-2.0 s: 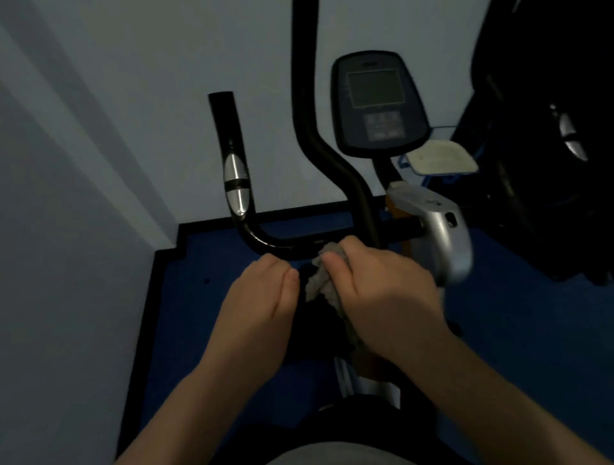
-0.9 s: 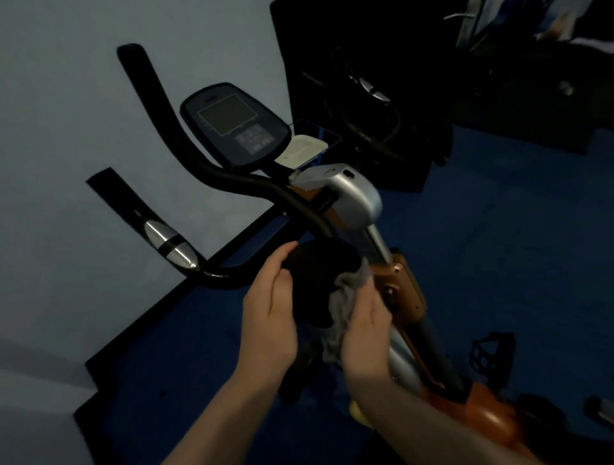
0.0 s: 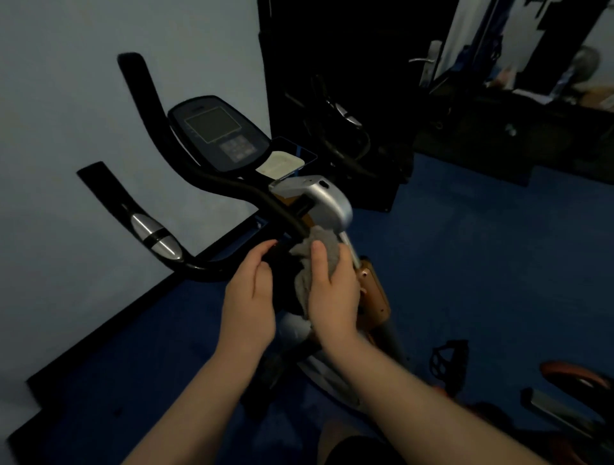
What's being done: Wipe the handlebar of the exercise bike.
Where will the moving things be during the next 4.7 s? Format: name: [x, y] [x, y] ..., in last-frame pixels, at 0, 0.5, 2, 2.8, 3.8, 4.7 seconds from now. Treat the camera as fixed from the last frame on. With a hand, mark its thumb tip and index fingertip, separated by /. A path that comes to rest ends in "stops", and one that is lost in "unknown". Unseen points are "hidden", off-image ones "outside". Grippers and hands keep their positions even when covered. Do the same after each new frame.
grey cleaning cloth: [310, 264] [303, 262] [301, 262] [305, 269] [295, 273] [309, 260]
left hand: [262, 263]/[278, 240] [261, 260]/[274, 239] [272, 261]/[277, 244] [304, 286]/[273, 277] [318, 298]/[271, 267] [270, 255]/[269, 240]
right hand: [312, 243]/[307, 250] [291, 233]/[301, 237] [309, 227]/[305, 236] [251, 261]/[263, 273] [238, 276]/[261, 297] [297, 220]/[305, 244]

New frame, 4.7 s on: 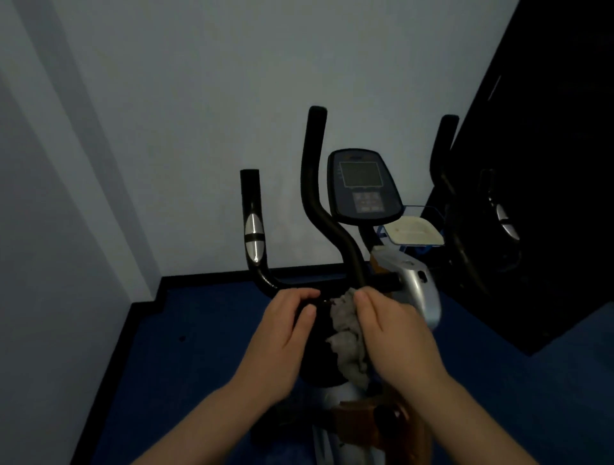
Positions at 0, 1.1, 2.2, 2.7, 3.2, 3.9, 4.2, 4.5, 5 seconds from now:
grey cleaning cloth: [347, 336] [315, 218] [312, 274] [272, 261] [260, 250] [255, 219] [252, 193] stops
left hand: [313, 306]/[324, 292] [319, 294]/[332, 298] [259, 189]/[272, 187] [272, 189]/[280, 194] [269, 181]/[281, 190] [268, 170]/[285, 180] [263, 168]/[285, 181] [261, 151]/[282, 165] [246, 159]/[260, 151]
right hand: [359, 292]/[355, 318] [313, 222]/[313, 200] [305, 266]/[314, 259] [268, 257]/[277, 261] [271, 242]/[276, 243] [245, 219]/[253, 224] [241, 193]/[255, 190] [255, 179]/[258, 188] [270, 172]/[262, 171]

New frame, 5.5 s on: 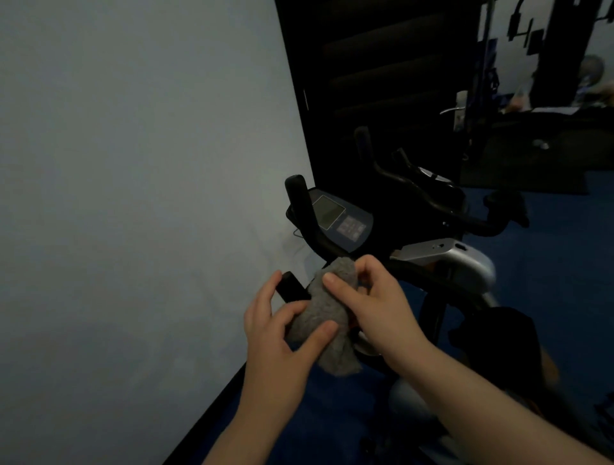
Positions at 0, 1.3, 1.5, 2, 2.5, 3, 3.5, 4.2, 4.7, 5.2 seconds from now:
grey cleaning cloth: [326, 312] [287, 327] [303, 313] [313, 323] [292, 309] [355, 357] [379, 347] [406, 325] [421, 320] [414, 317]
left hand: [338, 328]/[323, 306] [296, 270]/[315, 259] [295, 272]/[313, 254] [290, 270]/[313, 261] [277, 265]/[308, 249] [308, 285]/[314, 261] [304, 282]/[320, 272] stops
right hand: [325, 275]/[343, 283] [276, 298]/[291, 277] [288, 317]/[302, 289] [308, 319]/[325, 306] [292, 292]/[297, 298] [360, 335]/[368, 344] [393, 321]/[400, 300] [391, 328]/[415, 308] [401, 323]/[421, 300] [395, 324]/[420, 301]

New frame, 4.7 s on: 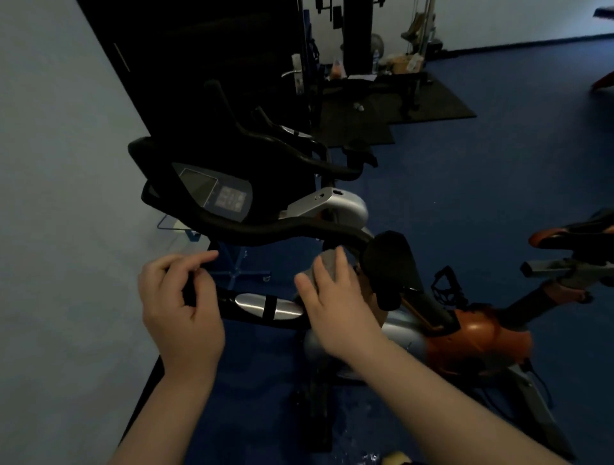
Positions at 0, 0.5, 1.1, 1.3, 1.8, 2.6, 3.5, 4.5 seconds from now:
grey cleaning cloth: [327, 266] [321, 266] [319, 269] [316, 255] [316, 276] [296, 318] [217, 307] [298, 299]
left hand: [198, 267]/[213, 249] [200, 270]/[215, 254] [199, 269]/[216, 255] [200, 268]/[216, 254] [197, 269]/[215, 257] [198, 270]/[215, 260] [157, 280]/[187, 246] [187, 280]/[191, 254]
right hand: [312, 275]/[321, 249] [307, 279]/[321, 249] [307, 294]/[323, 250] [306, 268]/[322, 240] [310, 292]/[320, 263] [305, 309]/[297, 288] [212, 309]/[219, 283] [313, 288]/[298, 282]

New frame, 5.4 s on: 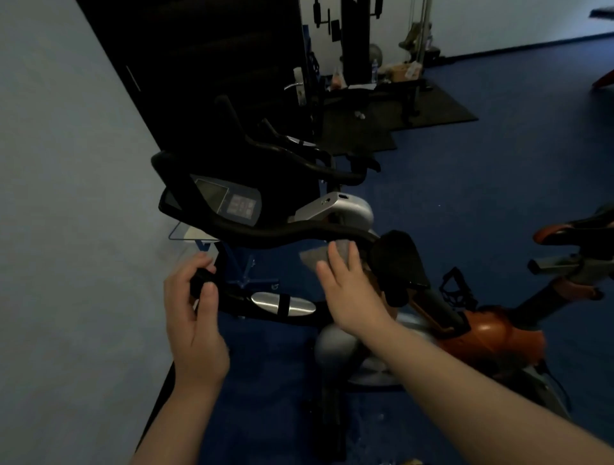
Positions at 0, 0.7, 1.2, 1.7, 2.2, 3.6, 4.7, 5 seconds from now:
grey cleaning cloth: [320, 257] [333, 309] [320, 309] [302, 320] [251, 307] [316, 312] [369, 189] [319, 227]
left hand: [206, 284]/[209, 257] [204, 282]/[206, 257] [204, 279]/[208, 255] [204, 279]/[207, 258] [195, 285]/[204, 256] [262, 285]/[261, 268] [298, 267]/[308, 287] [317, 231]/[317, 235]
right hand: [319, 263]/[330, 239] [344, 290]/[334, 256] [323, 328]/[320, 298] [314, 306]/[292, 284] [267, 309]/[256, 279] [329, 309]/[301, 291] [367, 156]/[358, 170] [320, 223]/[299, 218]

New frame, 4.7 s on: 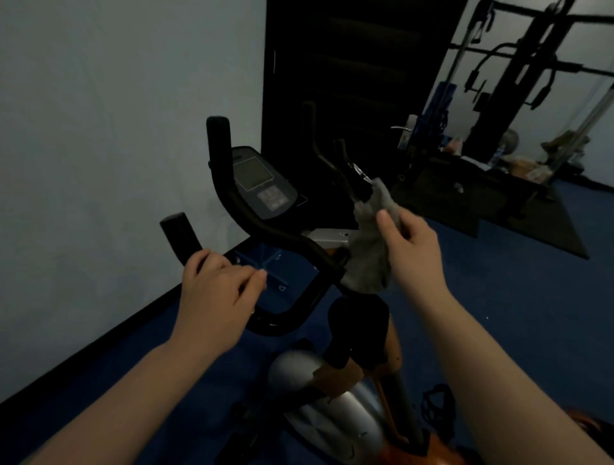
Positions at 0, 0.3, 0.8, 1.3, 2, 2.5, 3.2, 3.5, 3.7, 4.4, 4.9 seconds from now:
grey cleaning cloth: [370, 242] [316, 250] [330, 251] [332, 251] [347, 270] [339, 248] [372, 305] [368, 303] [367, 302] [348, 284] [351, 282]
left hand: [258, 266]/[263, 291] [296, 247]/[300, 253] [314, 241]/[314, 233] [314, 248]/[315, 235] [315, 246]/[318, 239] [313, 249]/[317, 240] [311, 248]/[318, 239] [312, 249]/[320, 240] [313, 248]/[320, 239] [314, 250]/[318, 240] [322, 251]/[321, 243]
right hand: [383, 211]/[372, 219] [317, 247]/[305, 232] [339, 257]/[328, 226] [333, 260]/[328, 250] [349, 264]/[340, 258] [344, 250]/[337, 253] [353, 276]/[348, 291] [357, 278]/[338, 293] [351, 275]/[336, 291] [349, 283]/[328, 295] [348, 281]/[328, 297]

